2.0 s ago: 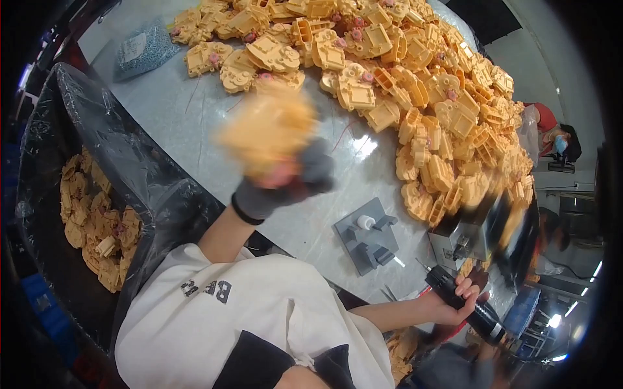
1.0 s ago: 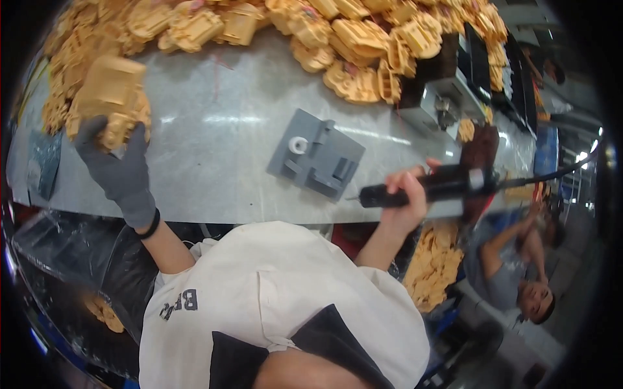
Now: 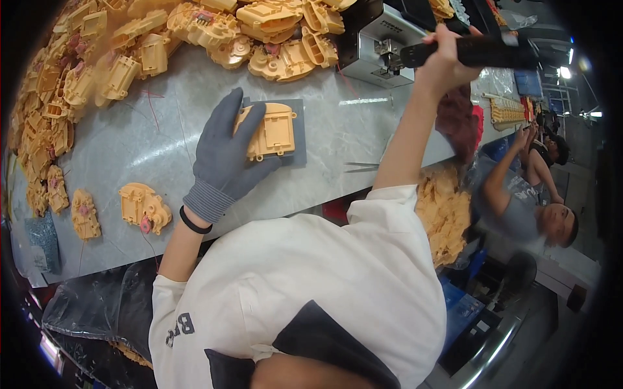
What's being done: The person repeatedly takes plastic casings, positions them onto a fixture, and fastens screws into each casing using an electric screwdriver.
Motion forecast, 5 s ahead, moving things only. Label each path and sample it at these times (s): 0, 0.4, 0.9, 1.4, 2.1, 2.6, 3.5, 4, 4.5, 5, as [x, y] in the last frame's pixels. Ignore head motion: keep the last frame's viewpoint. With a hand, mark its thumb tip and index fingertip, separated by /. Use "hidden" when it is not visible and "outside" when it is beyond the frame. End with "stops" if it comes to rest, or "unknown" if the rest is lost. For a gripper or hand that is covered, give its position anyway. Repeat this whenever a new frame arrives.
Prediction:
black electric screwdriver: [467, 53] [445, 119] [385, 123] [386, 149] [448, 75] [361, 153] [326, 168] [306, 147] [335, 148] [376, 134]
yellow plastic casing: [265, 131] [271, 132] [270, 133] [272, 133] [276, 131] [275, 130] [276, 127] stops
left hand: [273, 156]/[262, 110] [276, 161]/[258, 114] [270, 164]/[259, 116] [271, 161]/[257, 113] [270, 161]/[254, 112] [275, 161]/[260, 111] [277, 159]/[263, 112] [282, 158]/[266, 117] [281, 169]/[235, 45] outside
right hand: [438, 27]/[465, 28] [398, 100]/[434, 64] [306, 120]/[355, 74] [292, 141]/[326, 91] [408, 58]/[435, 44] [275, 152]/[313, 90] [246, 167]/[266, 117] [253, 155]/[286, 70] [222, 143]/[236, 83] [271, 113]/[282, 95]

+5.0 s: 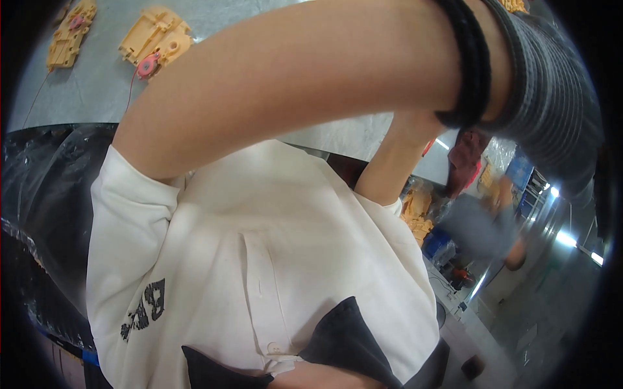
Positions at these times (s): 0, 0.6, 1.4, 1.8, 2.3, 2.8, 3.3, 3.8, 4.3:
black electric screwdriver: [504, 126] [510, 137] [533, 146] [525, 108] [533, 133] [516, 106] [526, 112] [523, 112] [512, 82]
yellow plastic casing: [397, 58] [397, 58] [374, 64] [373, 64] [375, 66] [377, 64] [376, 64] [379, 61] [381, 59]
left hand: [568, 100]/[566, 81] [489, 113]/[522, 50] [342, 89]/[365, 34] [347, 91]/[359, 33] [347, 91]/[362, 35] [349, 91]/[362, 36] [350, 90]/[362, 35] [351, 90]/[368, 32] [361, 82]/[373, 33]
right hand: [399, 42]/[429, 38] [460, 94]/[512, 94] [520, 100]/[547, 118] [511, 85]/[525, 92] [526, 101]/[541, 117] [503, 89]/[517, 98] [514, 84]/[530, 95] [510, 81]/[533, 75] [469, 34]/[506, 36]

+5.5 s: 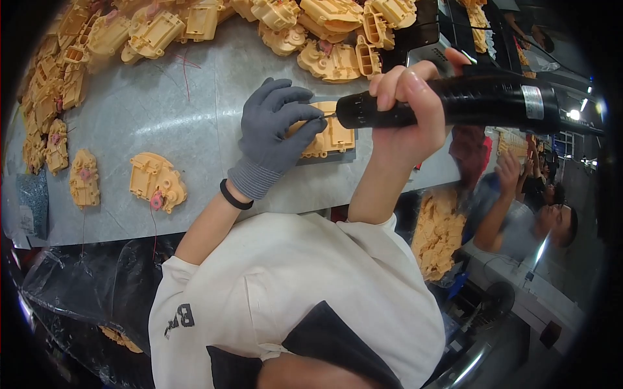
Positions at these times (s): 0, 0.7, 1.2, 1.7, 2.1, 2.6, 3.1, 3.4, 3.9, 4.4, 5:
black electric screwdriver: [448, 103] [449, 106] [443, 95] [431, 79] [429, 77] [454, 96] [431, 64] [429, 57] [443, 76] [430, 62] [443, 124]
yellow plastic casing: [321, 131] [321, 132] [321, 129] [320, 129] [321, 131] [328, 129] [304, 138] [307, 125] [317, 126] [325, 119] [324, 121]
left hand: [318, 123]/[314, 112] [321, 123]/[318, 111] [323, 131]/[311, 92] [323, 141]/[307, 95] [323, 142]/[308, 98] [315, 131]/[313, 98] [296, 117]/[297, 110] [290, 110]/[291, 98] [294, 120]/[298, 110] [290, 122]/[287, 108] [321, 146]/[323, 116]
right hand: [414, 78]/[444, 43] [413, 83]/[447, 39] [384, 71]/[425, 37] [348, 67]/[389, 35] [341, 69]/[381, 39] [369, 73]/[412, 41] [384, 72]/[416, 57] [386, 74]/[431, 48] [396, 103]/[443, 60] [381, 99]/[424, 46] [399, 101]/[434, 70]

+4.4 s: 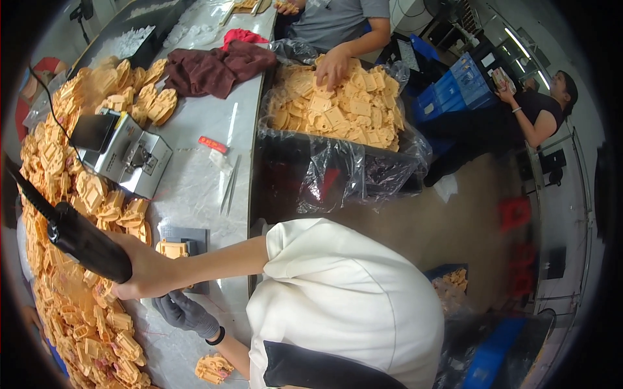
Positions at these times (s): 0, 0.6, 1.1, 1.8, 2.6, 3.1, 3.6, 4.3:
black electric screwdriver: [95, 248] [119, 244] [108, 251] [104, 256] [114, 262] [147, 173] [163, 166] [149, 179]
yellow plastic casing: [172, 259] [166, 270] [176, 267] [175, 266] [176, 266] [180, 262] [167, 291] hidden
left hand: [170, 290]/[165, 285] [184, 273]/[161, 273] [187, 267]/[153, 272] [189, 265]/[156, 271] [187, 263]/[156, 269] [186, 266]/[158, 264] [184, 307]/[155, 306] outside
right hand: [119, 291]/[91, 246] [120, 270]/[100, 234] [119, 279]/[96, 248] [123, 284]/[112, 270] [127, 283]/[102, 253] [128, 158]/[111, 145] [149, 149]/[129, 133] [135, 161]/[116, 164]

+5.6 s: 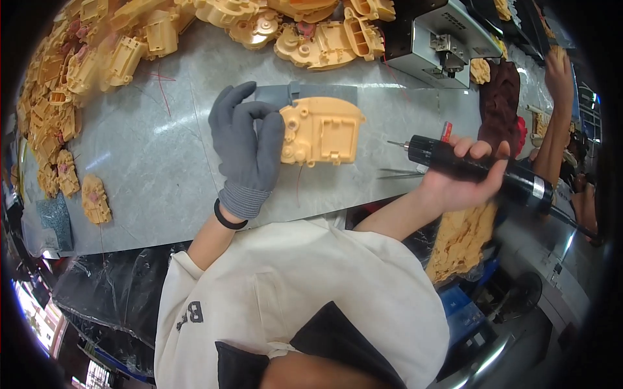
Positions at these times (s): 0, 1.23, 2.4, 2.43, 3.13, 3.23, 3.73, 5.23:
black electric screwdriver: [479, 171] [508, 171] [493, 144] [519, 151] [458, 199] [431, 186] [376, 179] [451, 73]
yellow plastic casing: [319, 131] [317, 109] [312, 109] [317, 112] [319, 111] [314, 109] [312, 111] [315, 114]
left hand: [277, 122]/[270, 104] [313, 144]/[299, 88] [307, 146]/[301, 91] [308, 146]/[301, 91] [311, 145]/[302, 87] [311, 146]/[304, 88] [311, 149]/[304, 93] [312, 145]/[297, 88]
right hand: [505, 168]/[504, 140] [487, 137]/[527, 91] [486, 127]/[506, 114] [519, 123]/[520, 123] [415, 177]/[528, 87] [372, 169]/[493, 70] [300, 157]/[354, 90] [358, 50]/outside

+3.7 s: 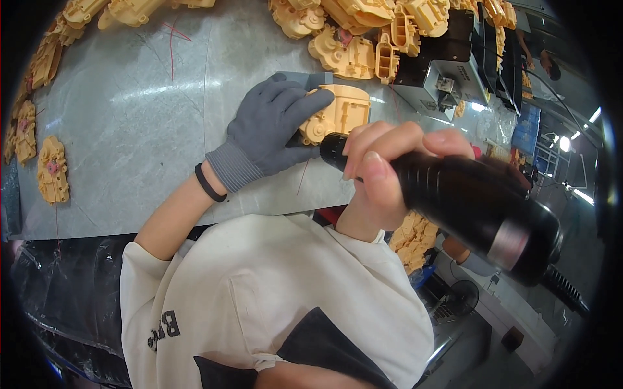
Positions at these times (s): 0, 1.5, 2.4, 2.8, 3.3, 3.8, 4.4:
black electric screwdriver: [443, 194] [486, 134] [469, 102] [475, 241] outside [417, 355] [457, 313]
yellow plastic casing: [53, 169] [53, 169] [53, 169] [53, 169] [53, 169] [62, 134] [358, 122]
left hand: [314, 148]/[329, 95] [316, 145]/[323, 89] [317, 147]/[327, 89] [332, 123]/[318, 73] unknown
right hand: [363, 163]/[444, 132] [438, 96]/[481, 64] [389, 63]/[438, 42] [487, 263]/[545, 218] outside outside [465, 348]/[474, 351]

